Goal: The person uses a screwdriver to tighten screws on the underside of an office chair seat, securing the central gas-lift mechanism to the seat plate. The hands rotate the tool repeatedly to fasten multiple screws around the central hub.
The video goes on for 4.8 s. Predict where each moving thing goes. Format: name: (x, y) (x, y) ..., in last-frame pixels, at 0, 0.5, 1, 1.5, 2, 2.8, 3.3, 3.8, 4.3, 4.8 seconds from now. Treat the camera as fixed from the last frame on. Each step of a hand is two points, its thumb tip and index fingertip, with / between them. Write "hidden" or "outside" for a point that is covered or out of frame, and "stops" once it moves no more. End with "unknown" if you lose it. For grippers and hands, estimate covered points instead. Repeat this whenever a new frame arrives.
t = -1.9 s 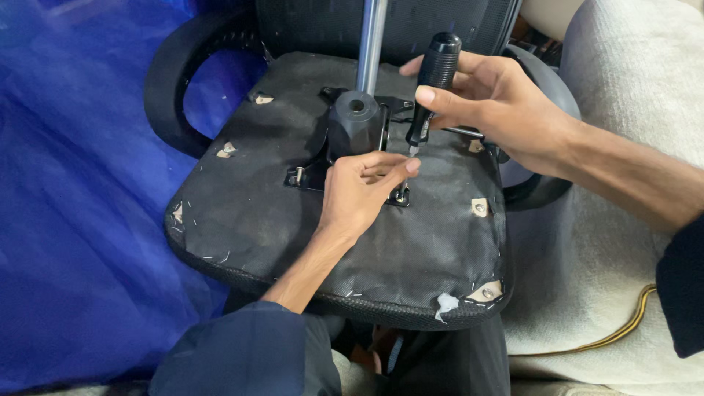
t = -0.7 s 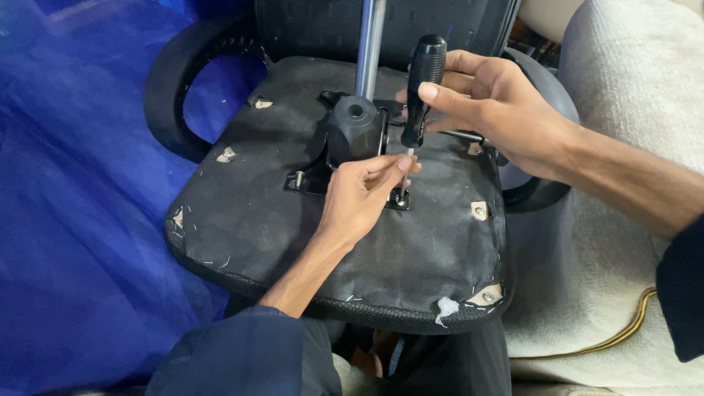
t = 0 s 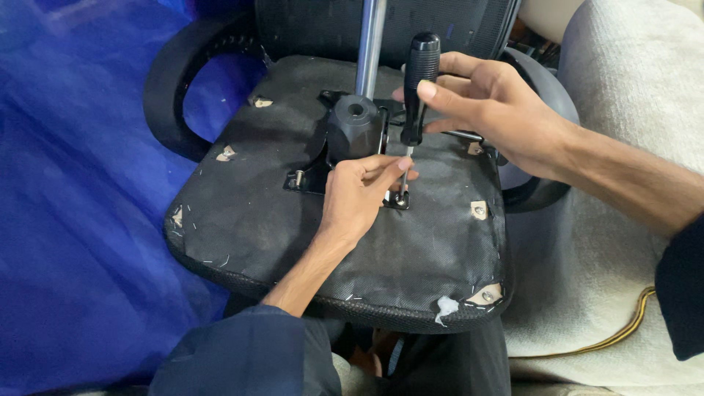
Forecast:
right hand: (427, 93)/(411, 68) (428, 90)/(411, 73) (429, 92)/(410, 72) (427, 87)/(407, 65) (421, 92)/(405, 69) (420, 101)/(407, 66) (419, 106)/(404, 73) (418, 108)/(403, 73) (420, 108)/(407, 76) (421, 99)/(406, 73)

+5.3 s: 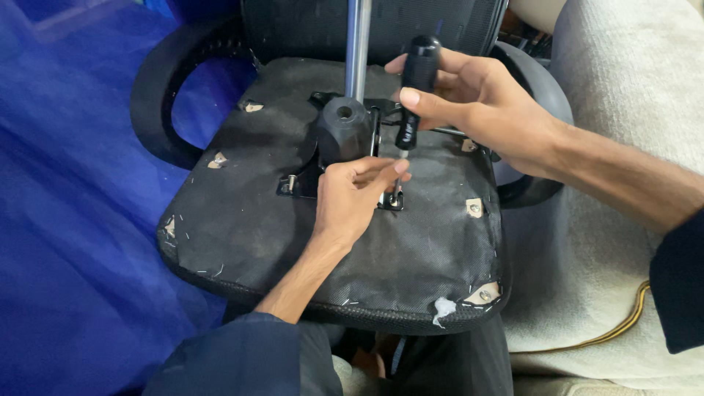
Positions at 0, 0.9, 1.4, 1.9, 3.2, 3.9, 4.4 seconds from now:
right hand: (409, 107)/(394, 76) (420, 90)/(404, 57) (416, 92)/(409, 59) (413, 96)/(416, 54) (420, 79)/(402, 61) (423, 100)/(425, 73) (432, 108)/(435, 80)

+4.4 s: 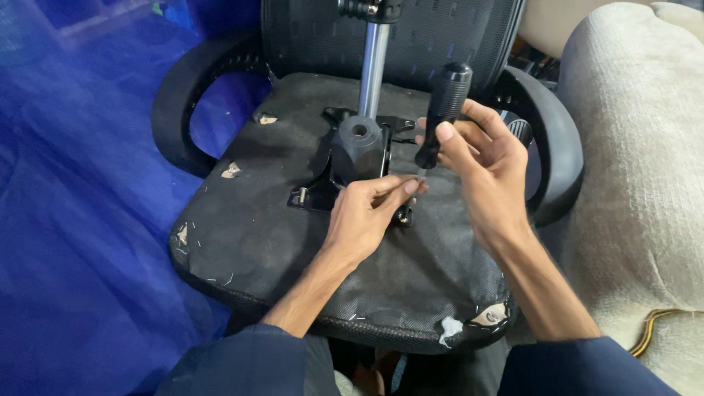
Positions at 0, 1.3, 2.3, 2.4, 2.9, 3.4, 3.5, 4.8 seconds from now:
right hand: (444, 129)/(447, 101) (444, 125)/(424, 106) (423, 128)/(419, 110) (438, 123)/(429, 104) (432, 127)/(423, 113) (447, 126)/(418, 116) (438, 129)/(420, 117) (443, 121)/(426, 107)

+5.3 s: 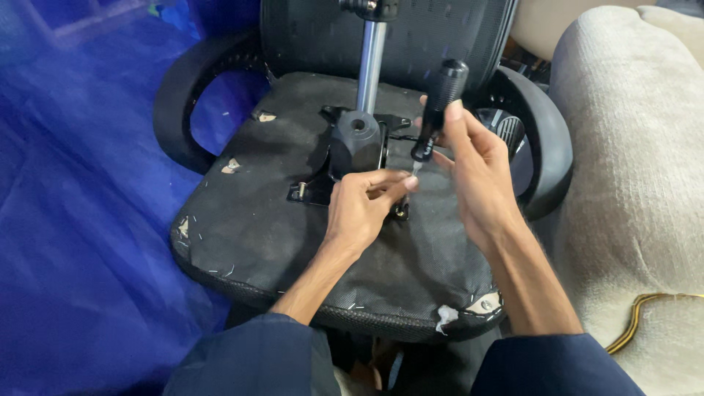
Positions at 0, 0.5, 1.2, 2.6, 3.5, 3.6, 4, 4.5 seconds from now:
right hand: (456, 110)/(425, 106) (473, 108)/(422, 109) (445, 114)/(419, 108) (461, 111)/(448, 97) (450, 114)/(445, 94) (456, 111)/(451, 96) (456, 110)/(442, 93) (450, 118)/(440, 99)

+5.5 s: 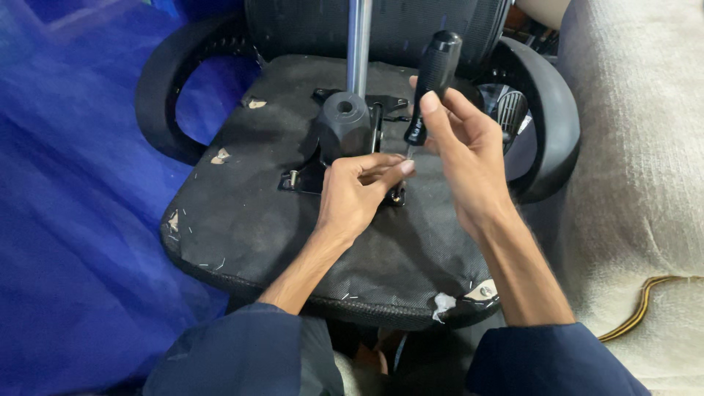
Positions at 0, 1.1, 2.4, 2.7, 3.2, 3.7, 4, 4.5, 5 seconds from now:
right hand: (429, 103)/(414, 90) (447, 98)/(430, 81) (435, 106)/(441, 77) (446, 97)/(418, 91) (439, 102)/(415, 103) (435, 110)/(424, 104) (452, 102)/(417, 94) (444, 102)/(419, 97) (422, 102)/(419, 90)

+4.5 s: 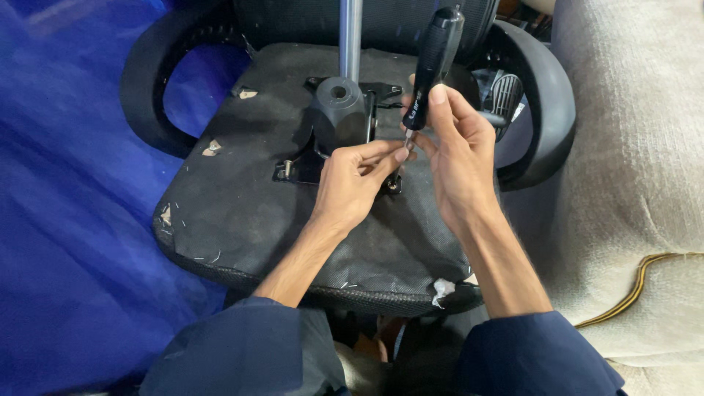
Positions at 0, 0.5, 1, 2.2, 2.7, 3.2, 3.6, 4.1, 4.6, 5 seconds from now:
black-handled screwdriver: (422, 92) (423, 93) (415, 92) (437, 97) (443, 88) (436, 102) (411, 141) (409, 157) (410, 168) (398, 185)
small metal screw: (393, 183) (393, 182) (393, 181) (391, 183) (396, 179) (367, 163) hidden hidden hidden hidden
left hand: (404, 157)/(406, 145) (405, 157)/(401, 147) (405, 157)/(400, 148) (402, 192)/(394, 169) (400, 191)/(390, 175) (375, 167)/(363, 155) (376, 135)/(393, 162) (379, 142)/(390, 154) (377, 146)/(386, 159) (383, 148)/(385, 170)
right hand: (438, 90)/(413, 85) (415, 90)/(412, 78) (401, 99)/(404, 73) (441, 89)/(441, 60) (445, 83)/(450, 48) (431, 113)/(457, 85) (396, 158)/(421, 123) (392, 166)/(406, 139) (385, 182)/(400, 155) (376, 201)/(384, 154)

